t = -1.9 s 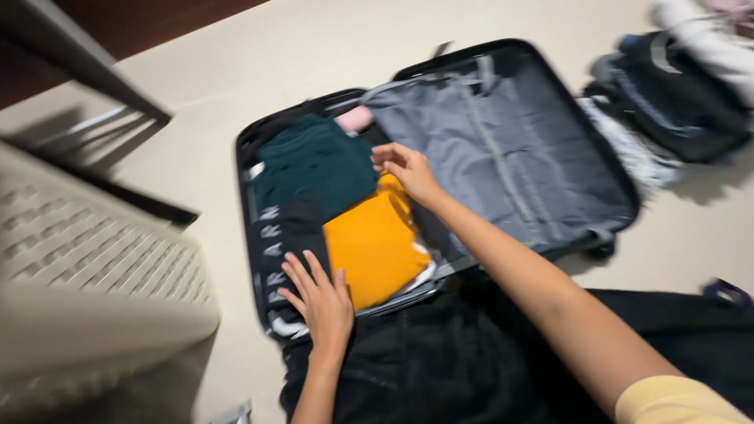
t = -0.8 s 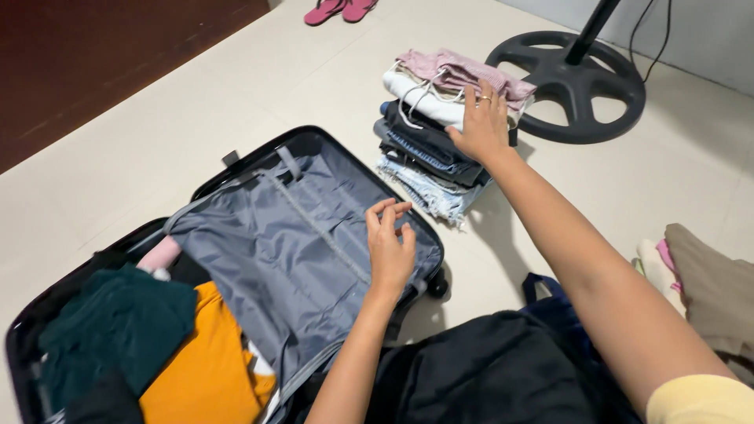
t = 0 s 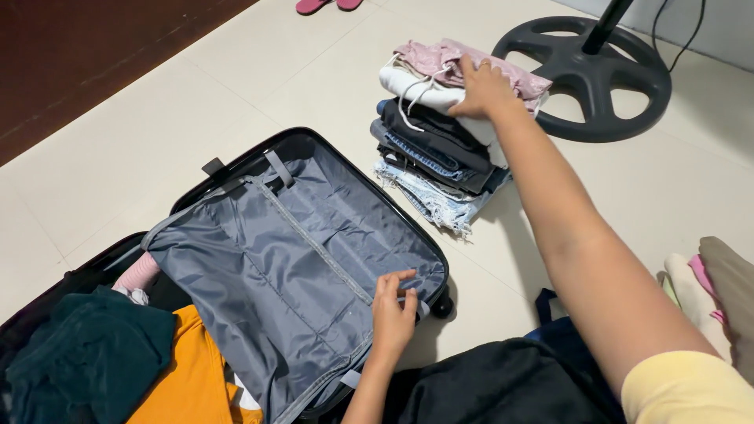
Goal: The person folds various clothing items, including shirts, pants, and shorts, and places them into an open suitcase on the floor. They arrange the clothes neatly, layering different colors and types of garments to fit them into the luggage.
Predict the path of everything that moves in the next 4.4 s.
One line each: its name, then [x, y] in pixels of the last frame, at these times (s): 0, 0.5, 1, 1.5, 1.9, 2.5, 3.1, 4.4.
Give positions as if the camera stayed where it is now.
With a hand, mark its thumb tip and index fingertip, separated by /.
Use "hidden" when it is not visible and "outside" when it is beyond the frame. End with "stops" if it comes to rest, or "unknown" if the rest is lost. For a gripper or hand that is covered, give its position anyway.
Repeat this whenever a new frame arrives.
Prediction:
pink patterned shorts: [471, 68] [486, 55] [413, 161] [320, 298] [309, 264] [309, 271] [278, 285] [292, 335]
beige tie-dye drawstring shorts: [430, 79] [457, 56] [392, 196] [300, 399] [310, 327] [345, 334] outside outside
white folded garment: [442, 97] [448, 69] [500, 57] [275, 405] [256, 353] [242, 365] stops
left hand: [411, 289]/[411, 273] [410, 298]/[412, 281] [407, 286]/[405, 265] [316, 296]/[329, 281] [280, 280]/[293, 266] [303, 303]/[282, 309] [263, 313]/[282, 293] [251, 392]/[180, 387]
right hand: [452, 116]/[466, 53] [479, 85]/[488, 34] [532, 0]/outside [323, 413]/[301, 371] [307, 345]/[292, 304] [351, 251]/[365, 247] [293, 256]/[278, 250] [331, 291]/[351, 278]

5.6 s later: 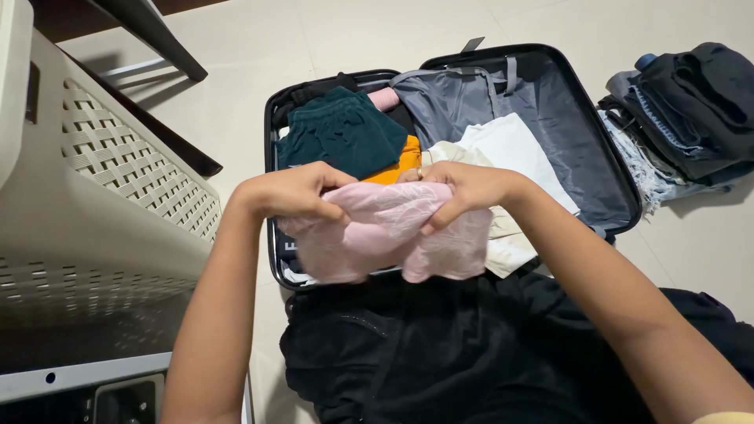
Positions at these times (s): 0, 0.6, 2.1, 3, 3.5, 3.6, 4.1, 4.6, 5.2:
pink patterned shorts: [391, 230] [430, 229] [384, 217] [377, 193] [377, 187] [376, 181] [379, 178] [383, 84] [376, 68]
left hand: [339, 219]/[365, 206] [391, 205]/[400, 198] [373, 198]/[383, 188] [386, 226]/[386, 199] [386, 203]/[387, 188] [388, 197]/[386, 184] [394, 181]/[393, 171] [388, 93]/[386, 75] [389, 79]/[386, 59]
right hand: [434, 234]/[416, 221] [444, 202]/[402, 179] [386, 172]/[385, 170] [402, 229]/[402, 214] [408, 187]/[416, 185] [407, 177]/[413, 173] [401, 168]/[397, 167] [408, 61]/[411, 50] [417, 70]/[416, 61]

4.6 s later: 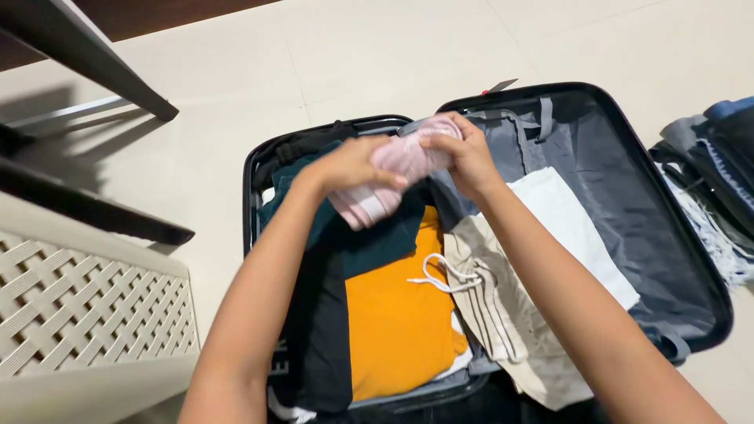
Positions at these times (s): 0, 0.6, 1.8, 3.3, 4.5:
pink patterned shorts: [395, 168] [381, 129] [373, 140] [370, 147] [377, 145]
left hand: [403, 185]/[397, 154] [397, 142]/[393, 118] [379, 156]/[369, 134] [360, 146]/[364, 143] [370, 142]/[369, 139]
right hand: [428, 140]/[430, 123] [430, 125]/[428, 114] [380, 155]/[386, 133] [374, 166]/[382, 141] [384, 159]/[389, 135]

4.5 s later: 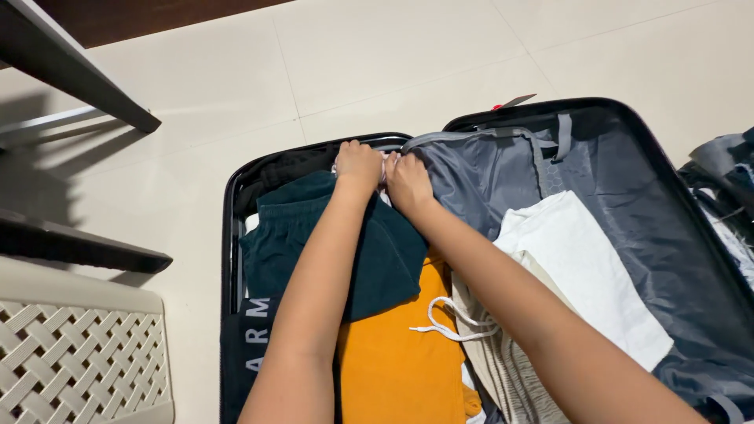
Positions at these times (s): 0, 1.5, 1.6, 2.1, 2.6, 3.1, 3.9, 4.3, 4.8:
pink patterned shorts: [379, 167] [411, 218] [411, 218] [411, 218] [411, 218] hidden hidden hidden hidden
beige tie-dye drawstring shorts: [507, 347] [594, 405] outside outside outside [395, 236] [392, 237] [389, 239] [383, 233]
left hand: [372, 165]/[371, 160] [503, 371]/[502, 330] [537, 402]/[521, 358] outside outside/[411, 341] [382, 241]/[310, 204] [387, 170]/[365, 156] [388, 171]/[367, 147] [389, 172]/[386, 150]
right hand: [387, 183]/[393, 157] [607, 374]/[572, 350] [662, 398]/[608, 354] outside outside/[489, 365] [455, 275]/[458, 257] [386, 193]/[395, 160] [394, 181]/[405, 162] [432, 244]/[431, 222]

